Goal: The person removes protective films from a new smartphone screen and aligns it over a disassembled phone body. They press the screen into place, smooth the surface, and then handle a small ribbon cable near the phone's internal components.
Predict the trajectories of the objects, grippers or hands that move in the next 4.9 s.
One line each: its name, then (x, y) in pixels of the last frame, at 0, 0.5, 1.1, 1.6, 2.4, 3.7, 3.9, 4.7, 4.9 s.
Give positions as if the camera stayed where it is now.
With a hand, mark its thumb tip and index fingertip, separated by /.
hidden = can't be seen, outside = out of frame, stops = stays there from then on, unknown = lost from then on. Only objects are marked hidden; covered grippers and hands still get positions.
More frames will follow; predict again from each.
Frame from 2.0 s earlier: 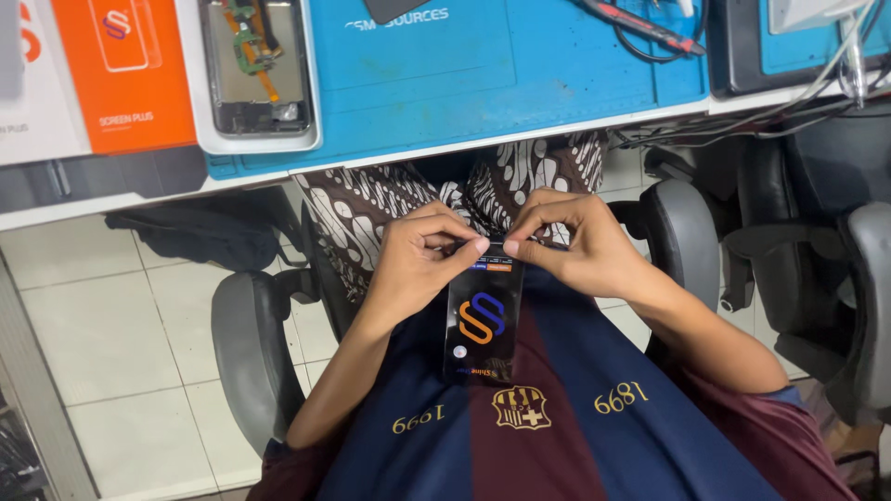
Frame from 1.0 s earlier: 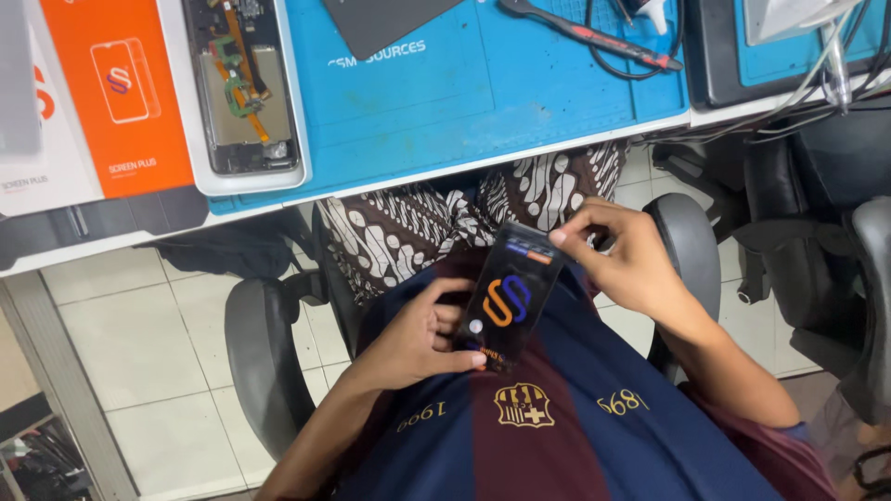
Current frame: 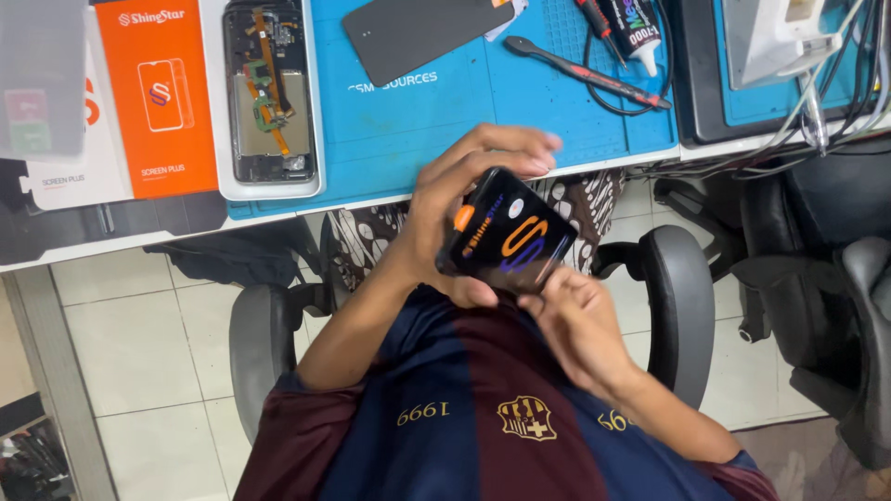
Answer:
black smartphone with ShineStar screen film: (510, 237) (538, 303) (532, 309) (533, 274) (515, 260) (523, 273) (525, 273) (518, 292) (513, 287)
left hand: (498, 308)/(534, 164) (458, 269)/(597, 271) (470, 243)/(528, 215) (512, 205)/(495, 206) (502, 199)/(488, 194) (491, 292)/(499, 198) (494, 312)/(499, 191) (486, 286)/(492, 214) (478, 343)/(483, 205)
right hand: (551, 281)/(546, 299) (635, 242)/(638, 213) (578, 246)/(566, 226) (583, 193)/(573, 173) (547, 205)/(556, 183) (559, 286)/(588, 209) (560, 324)/(578, 224) (564, 287)/(583, 239) (548, 343)/(584, 243)

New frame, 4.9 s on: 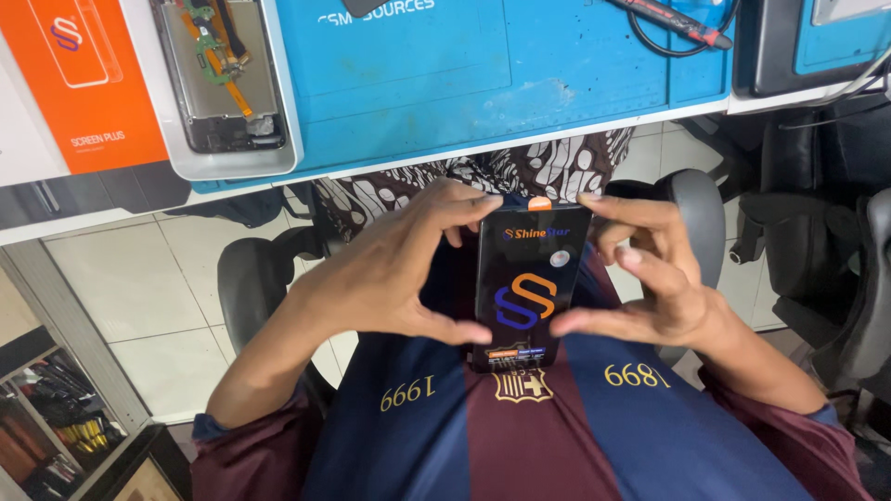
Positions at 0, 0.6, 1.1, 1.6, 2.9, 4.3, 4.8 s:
black smartphone with ShineStar screen film: (525, 291) (532, 297) (526, 285) (531, 271) (533, 293) (587, 264) (609, 208)
left hand: (484, 344)/(492, 197) (497, 283)/(502, 216) (490, 347)/(495, 195) (503, 366)/(495, 178) (532, 221)/(499, 217) (520, 322)/(612, 244) (546, 278)/(634, 186)
right hand: (558, 338)/(616, 258) (595, 259)/(654, 175) (566, 303)/(632, 221) (536, 358)/(609, 263) (593, 215)/(624, 150) (630, 198)/(722, 137) (614, 206)/(855, 55)

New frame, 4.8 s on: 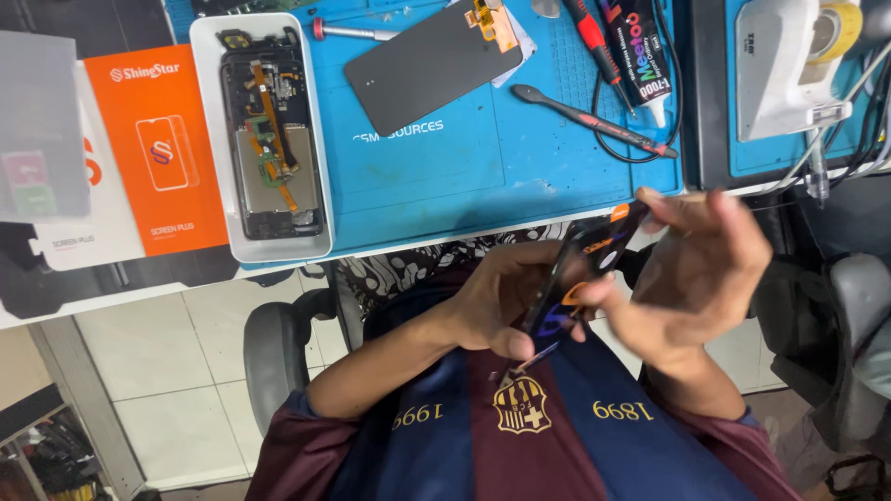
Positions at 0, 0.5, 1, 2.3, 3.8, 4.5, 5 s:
black smartphone with ShineStar screen film: (574, 289) (550, 210) (552, 191) (540, 195) (540, 133) (523, 329) (517, 338)
left hand: (524, 347)/(597, 267) (493, 262)/(572, 208) (482, 239)/(573, 188) (466, 219)/(574, 178) (487, 169)/(559, 145) (465, 349)/(573, 276) (513, 275)/(509, 254)
right hand: (579, 287)/(735, 188) (545, 253)/(703, 112) (533, 236)/(688, 94) (554, 154)/(663, 61) (530, 140)/outside (556, 284)/(571, 208) (534, 284)/(558, 217)

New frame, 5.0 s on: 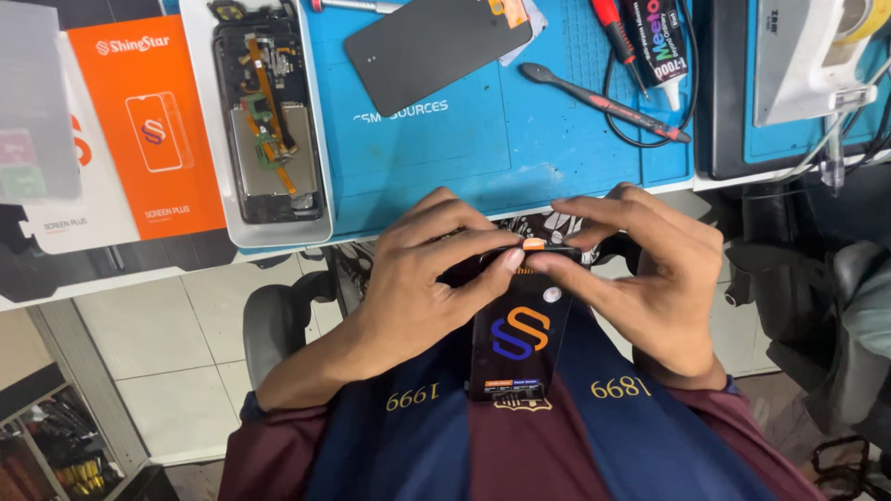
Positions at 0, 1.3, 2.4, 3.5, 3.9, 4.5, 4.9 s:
black smartphone with ShineStar screen film: (521, 324) (498, 318) (495, 317) (508, 339) (513, 331) stops
left hand: (517, 261)/(513, 238) (476, 332)/(483, 228) (485, 421)/(476, 240) (477, 291)/(494, 201) (485, 257)/(492, 219) (498, 250)/(476, 235) (493, 258)/(472, 240)
right hand: (538, 269)/(564, 199) (536, 312)/(563, 181) (509, 415)/(527, 250) (551, 289)/(565, 217) (537, 295)/(550, 231) (549, 254)/(557, 208) (551, 257)/(560, 222)

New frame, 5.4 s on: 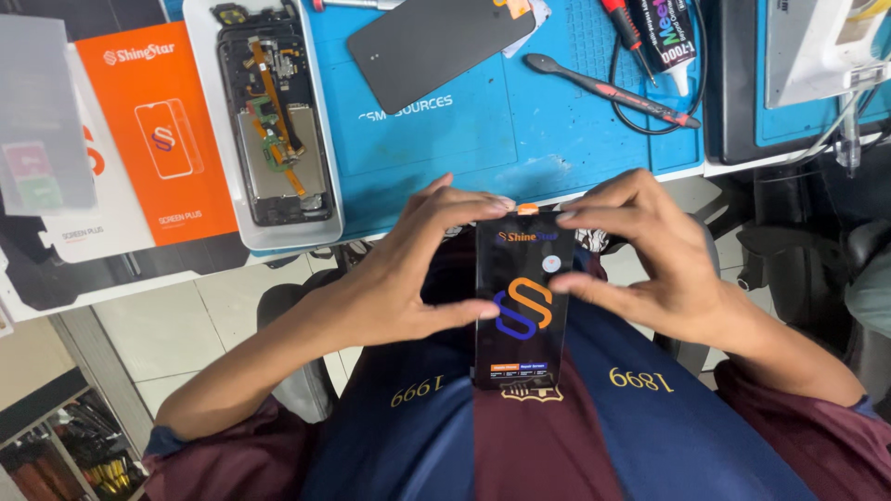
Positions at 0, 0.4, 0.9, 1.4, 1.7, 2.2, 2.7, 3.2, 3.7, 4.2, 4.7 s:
left hand: (496, 316)/(497, 211) (485, 392)/(498, 215) (494, 394)/(495, 204) (506, 326)/(494, 173) (497, 248)/(506, 138) (529, 227)/(542, 151) (518, 227)/(534, 169) (502, 260)/(521, 175) (489, 377)/(504, 210) (494, 396)/(492, 216) (487, 337)/(470, 183)
right hand: (557, 291)/(569, 216) (549, 381)/(536, 240) (521, 385)/(521, 225) (551, 351)/(590, 195) (574, 270)/(604, 167) (564, 223)/(576, 168) (572, 229)/(582, 181) (590, 253)/(601, 195) (559, 372)/(571, 243) (509, 390)/(522, 241) (557, 343)/(602, 193)

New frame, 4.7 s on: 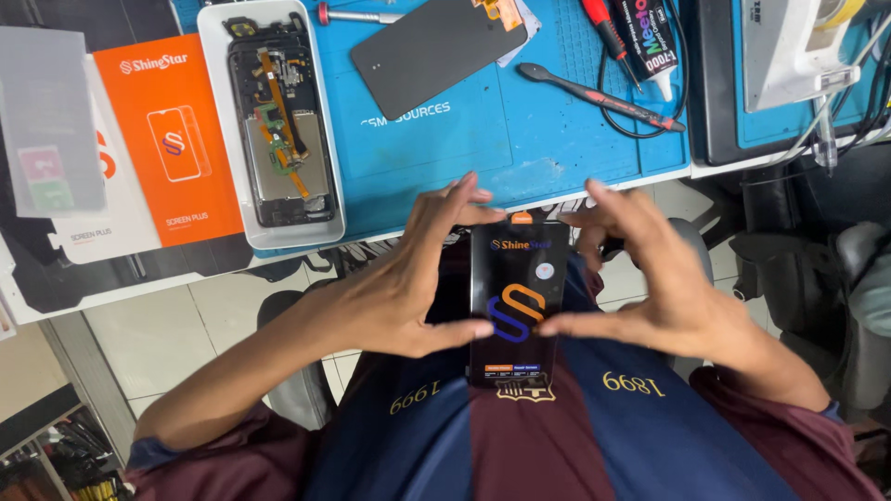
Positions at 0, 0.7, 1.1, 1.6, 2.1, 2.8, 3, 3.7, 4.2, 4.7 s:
black smartphone with ShineStar screen film: (517, 303) (529, 303) (529, 300) (531, 297) (527, 296) (564, 314) (566, 312) (567, 231) (554, 170) (534, 110)
left hand: (486, 333)/(470, 180) (508, 230)/(517, 172) (517, 227)/(524, 170) (494, 269)/(508, 193) (480, 369)/(496, 207) (593, 331)/(541, 184) (598, 321)/(542, 192) (621, 273)/(521, 112) (597, 223)/(489, 54) (550, 119)/(458, 8)
right hand: (555, 337)/(594, 187) (545, 231)/(583, 167) (548, 227)/(569, 178) (570, 260)/(586, 211) (556, 373)/(556, 249) (568, 432)/(635, 247) (579, 433)/(652, 224) (627, 342)/(600, 181) (637, 303)/(573, 129) (633, 228)/(565, 72)

